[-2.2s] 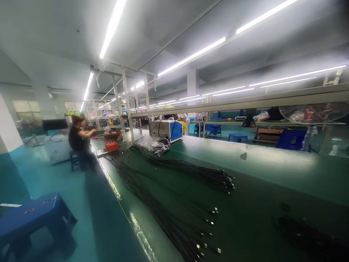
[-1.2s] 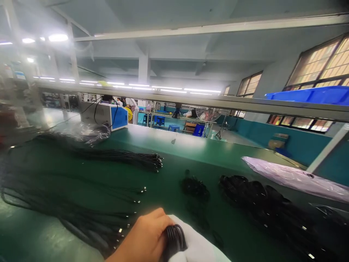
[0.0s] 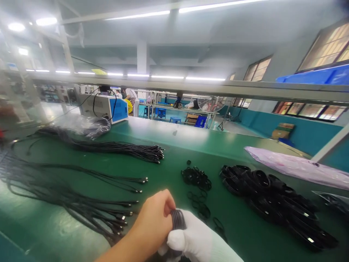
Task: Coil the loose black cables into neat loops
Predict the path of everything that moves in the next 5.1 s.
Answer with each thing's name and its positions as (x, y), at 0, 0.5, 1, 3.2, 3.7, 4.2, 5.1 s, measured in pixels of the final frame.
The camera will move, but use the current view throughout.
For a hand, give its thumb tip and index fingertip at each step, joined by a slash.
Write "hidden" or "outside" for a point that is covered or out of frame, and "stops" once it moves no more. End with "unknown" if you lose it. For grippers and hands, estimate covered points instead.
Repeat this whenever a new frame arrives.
black cable with metal plugs: (177, 229) (179, 222) (176, 233) (202, 214) (184, 220) (202, 223) (190, 213)
left hand: (173, 217)/(173, 213) (166, 230)/(171, 219) (161, 217)/(168, 212) (165, 230)/(178, 215) (179, 246)/(187, 213) unknown
right hand: (168, 242)/(157, 235) (172, 213)/(166, 217) (169, 230)/(160, 228) (199, 206)/(187, 203) (172, 229)/(168, 204) (190, 226)/(191, 217) (194, 191)/(174, 207)

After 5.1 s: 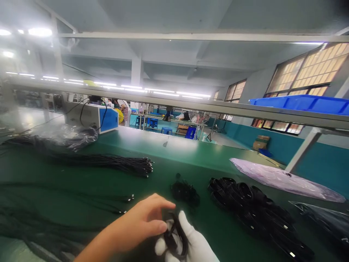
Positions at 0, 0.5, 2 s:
black cable with metal plugs: (175, 236) (167, 230) (161, 234)
left hand: (164, 228)/(175, 214) (165, 228)/(162, 230) (151, 227)/(164, 222)
right hand: (180, 209)/(160, 229) (169, 245)/(161, 224) (162, 252)/(152, 227)

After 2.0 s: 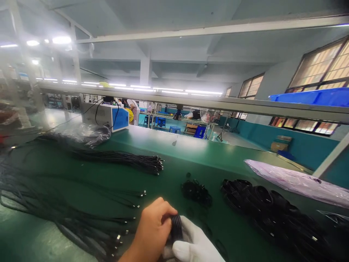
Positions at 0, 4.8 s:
left hand: (165, 224)/(177, 221) (178, 217)/(181, 219)

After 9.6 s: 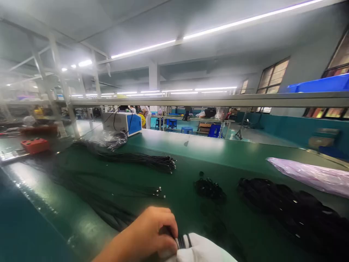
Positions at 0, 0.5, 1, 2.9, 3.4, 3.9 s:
black cable with metal plugs: (181, 242) (195, 229) (195, 231) hidden hidden (189, 233)
left hand: (176, 248)/(175, 241) (169, 220)/(175, 227) (183, 228)/(180, 236) unknown
right hand: (175, 260)/(175, 260) (202, 209)/(191, 202) (191, 214)/(183, 208) unknown

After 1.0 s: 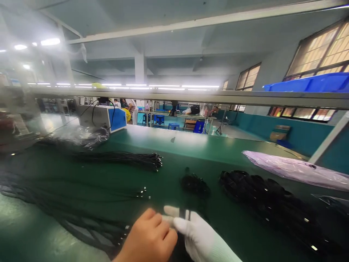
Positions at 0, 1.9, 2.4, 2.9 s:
black cable with metal plugs: (181, 234) hidden hidden (173, 243)

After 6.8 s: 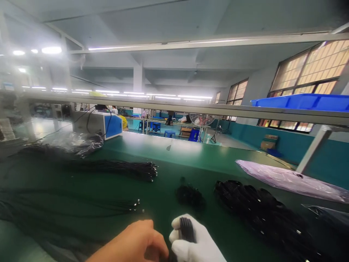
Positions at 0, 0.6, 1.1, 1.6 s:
black cable with metal plugs: (186, 232) (170, 251) (187, 250) (175, 244)
left hand: outside/(163, 261) outside/(170, 256) (170, 235)/(168, 236) (168, 232)/(182, 225)
right hand: (177, 252)/(174, 230) outside/(162, 227) unknown

